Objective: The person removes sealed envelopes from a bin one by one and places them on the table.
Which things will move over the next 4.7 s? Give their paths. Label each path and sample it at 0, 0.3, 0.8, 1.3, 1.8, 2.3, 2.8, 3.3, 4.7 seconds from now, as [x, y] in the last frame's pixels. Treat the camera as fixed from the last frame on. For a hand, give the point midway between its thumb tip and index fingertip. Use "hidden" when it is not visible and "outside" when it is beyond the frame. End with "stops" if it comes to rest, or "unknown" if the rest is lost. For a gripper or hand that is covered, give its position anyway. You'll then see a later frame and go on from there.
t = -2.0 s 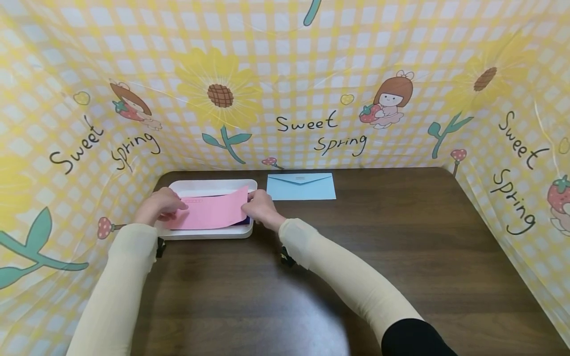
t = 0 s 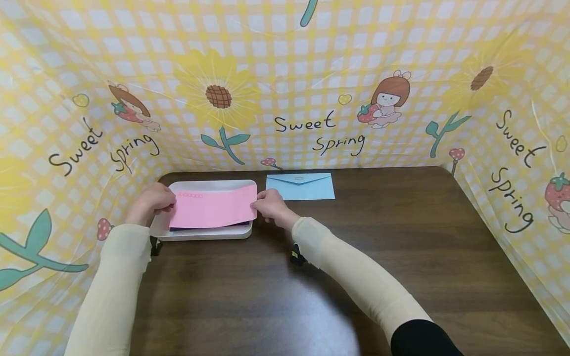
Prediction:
pink envelope: [214, 209] [217, 205] [218, 204] [221, 203] [227, 202] [231, 202] [234, 203] [240, 205] [251, 204]
left hand: [166, 204] [166, 204] [170, 203] [172, 202] [174, 200] [167, 209] [163, 217] [162, 223] [149, 221]
right hand: [245, 208] [248, 206] [250, 205] [252, 205] [257, 204] [261, 204] [263, 205] [269, 206] [280, 208]

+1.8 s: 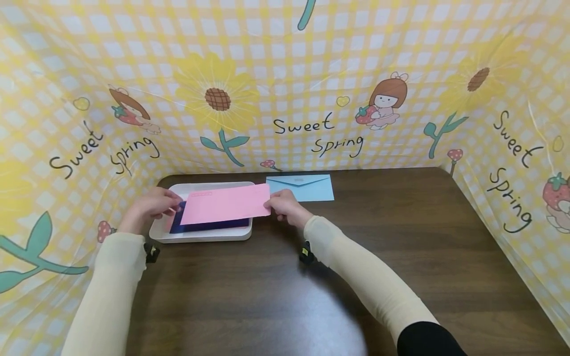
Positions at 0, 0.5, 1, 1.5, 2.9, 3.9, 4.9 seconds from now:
pink envelope: [226, 204] [230, 204] [234, 205] [240, 207] [250, 205] [266, 206] [283, 208]
left hand: [174, 202] [167, 211] [163, 220] [162, 225] [149, 223] stops
right hand: [257, 206] [260, 206] [263, 207] [268, 208] [279, 210] [295, 210] [311, 213]

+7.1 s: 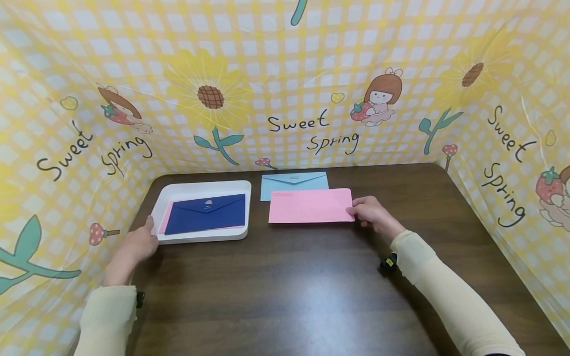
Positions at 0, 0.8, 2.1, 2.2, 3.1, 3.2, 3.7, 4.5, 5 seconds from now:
pink envelope: [311, 206] [326, 205] [350, 205] [353, 205] [367, 204] [369, 204] stops
right hand: [337, 210] [351, 211] [377, 210] [379, 210] [393, 210] [394, 210] [398, 209] [396, 202] [398, 200]

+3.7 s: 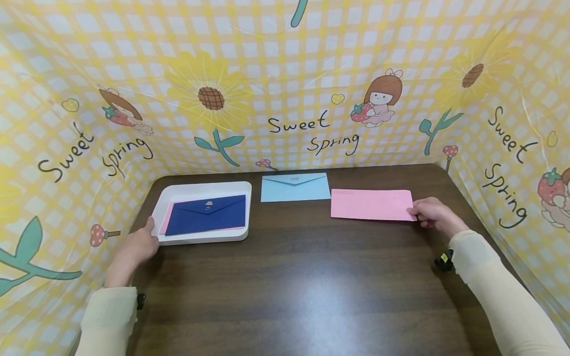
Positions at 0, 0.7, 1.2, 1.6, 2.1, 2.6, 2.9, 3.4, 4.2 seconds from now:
right hand: [399, 211] [396, 203] [398, 201] [397, 200] [368, 212] [365, 219] [364, 215] stops

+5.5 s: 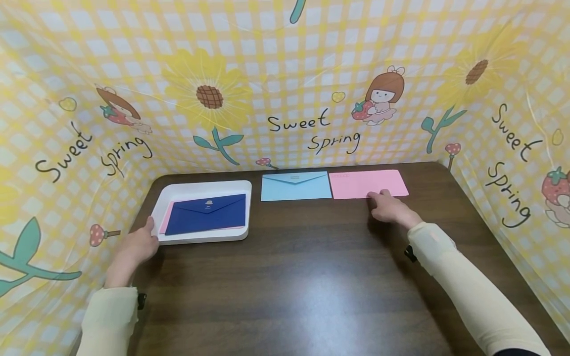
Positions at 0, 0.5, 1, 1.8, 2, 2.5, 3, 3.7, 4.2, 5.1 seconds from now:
left hand: [144, 225] [144, 224] [144, 224] [143, 224] [143, 224] [143, 224] [143, 224] [143, 223] [142, 223] [134, 215]
right hand: [361, 203] [360, 201] [360, 201] [361, 200] [361, 200] [360, 201] [360, 200] [360, 198] [356, 195] [341, 192]

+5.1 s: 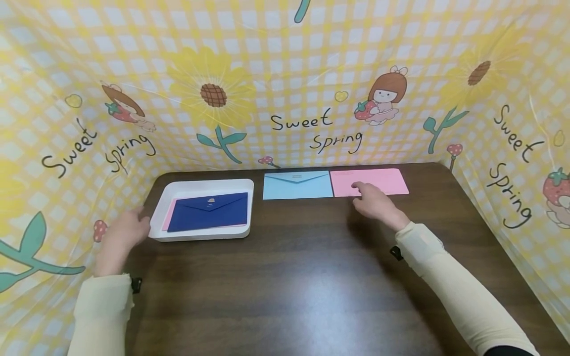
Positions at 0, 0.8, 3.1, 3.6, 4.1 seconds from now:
left hand: [137, 212] [151, 207] unknown
right hand: [343, 191] [308, 187] [232, 196] [226, 205] [226, 209]

